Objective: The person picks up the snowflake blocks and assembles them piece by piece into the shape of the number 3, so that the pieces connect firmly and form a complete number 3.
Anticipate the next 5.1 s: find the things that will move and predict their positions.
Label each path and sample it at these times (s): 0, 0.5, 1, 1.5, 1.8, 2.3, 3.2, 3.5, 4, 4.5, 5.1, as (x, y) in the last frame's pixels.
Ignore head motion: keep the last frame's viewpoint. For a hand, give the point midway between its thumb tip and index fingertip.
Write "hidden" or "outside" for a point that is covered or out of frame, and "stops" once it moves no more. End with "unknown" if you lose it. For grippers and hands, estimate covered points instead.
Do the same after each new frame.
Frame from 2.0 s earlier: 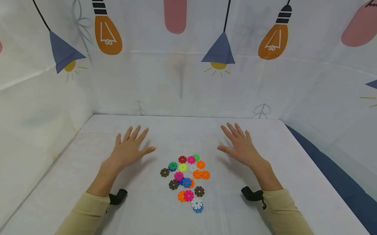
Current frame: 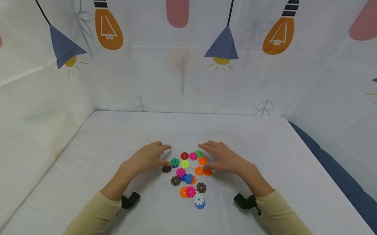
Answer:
dark green snowflake block: (175, 163) (175, 163) (175, 162) (175, 162) (175, 162) (175, 162) (177, 158) (180, 157) (185, 157) (186, 158) (188, 160)
orange snowflake block: (199, 170) (199, 170) (199, 170) (199, 170) (200, 171) (201, 171) (200, 165) (200, 160) (198, 156) (196, 155) (195, 157)
left hand: (170, 159) (173, 163) (176, 166) (175, 166) (175, 166) (175, 167) (178, 161) (180, 160) (183, 161) (185, 161) (186, 162)
right hand: (201, 159) (199, 166) (198, 173) (199, 174) (200, 174) (202, 175) (202, 168) (202, 164) (202, 160) (200, 159) (197, 161)

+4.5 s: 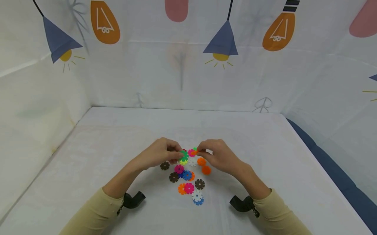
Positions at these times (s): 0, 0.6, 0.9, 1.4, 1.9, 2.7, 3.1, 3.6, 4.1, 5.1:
right hand: (198, 156) (195, 159) (195, 159) (195, 159) (195, 158) (194, 159) (192, 158) (190, 155) (191, 154) (192, 163)

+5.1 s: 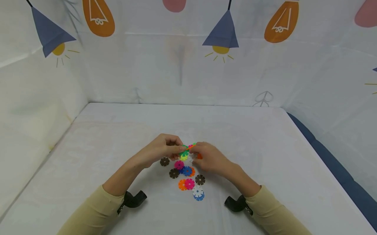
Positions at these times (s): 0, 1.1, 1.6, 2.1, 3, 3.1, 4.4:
white snowflake block: (193, 157) hidden (191, 162) (194, 158) (197, 148) (198, 146) (198, 141)
right hand: (192, 160) (192, 164) (193, 162) (193, 163) (197, 148) (198, 146) (199, 140)

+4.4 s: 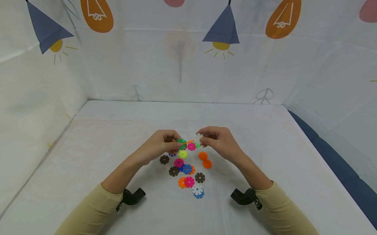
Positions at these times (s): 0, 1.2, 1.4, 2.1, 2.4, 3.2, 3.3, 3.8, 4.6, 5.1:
dark green snowflake block: (182, 144) (181, 145) (181, 145) (182, 145) (182, 145) (181, 147) (181, 148) (179, 157) (176, 163) (175, 161)
orange snowflake block: (189, 142) (188, 144) (188, 144) (189, 144) (189, 143) (188, 144) (188, 144) (185, 151) (181, 156) (180, 155)
white snowflake block: (198, 139) (197, 141) (197, 141) (197, 141) (196, 140) (195, 141) (195, 141) (189, 146) (187, 150) (186, 150)
right hand: (199, 138) (197, 140) (196, 140) (196, 140) (196, 139) (196, 140) (196, 140) (192, 144) (190, 150) (190, 149)

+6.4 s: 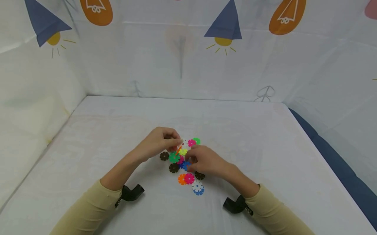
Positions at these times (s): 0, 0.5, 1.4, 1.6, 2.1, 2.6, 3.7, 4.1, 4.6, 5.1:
blue snowflake block: (186, 166) (187, 166) (189, 164) (190, 155) (192, 143) (191, 142) (192, 144) (192, 144) (192, 142) (191, 141)
right hand: (186, 168) (186, 169) (189, 167) (189, 159) (192, 147) (192, 145) (193, 146) (192, 147) (194, 144) (193, 142)

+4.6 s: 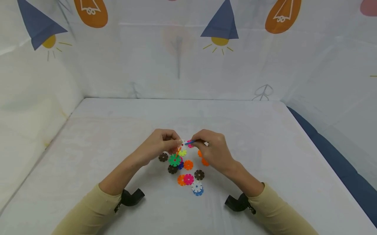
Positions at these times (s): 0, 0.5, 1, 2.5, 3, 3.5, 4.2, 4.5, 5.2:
blue snowflake block: (189, 143) (188, 142) (186, 142) (185, 140) (184, 137) (185, 139) (187, 143) (186, 144) (184, 145)
orange snowflake block: (188, 165) (188, 165) (188, 165) (188, 166) (190, 161) (194, 141) (195, 138) (194, 140) (192, 141)
right hand: (191, 145) (191, 143) (189, 144) (186, 168) (190, 162) (195, 141) (196, 137) (194, 139) (191, 141)

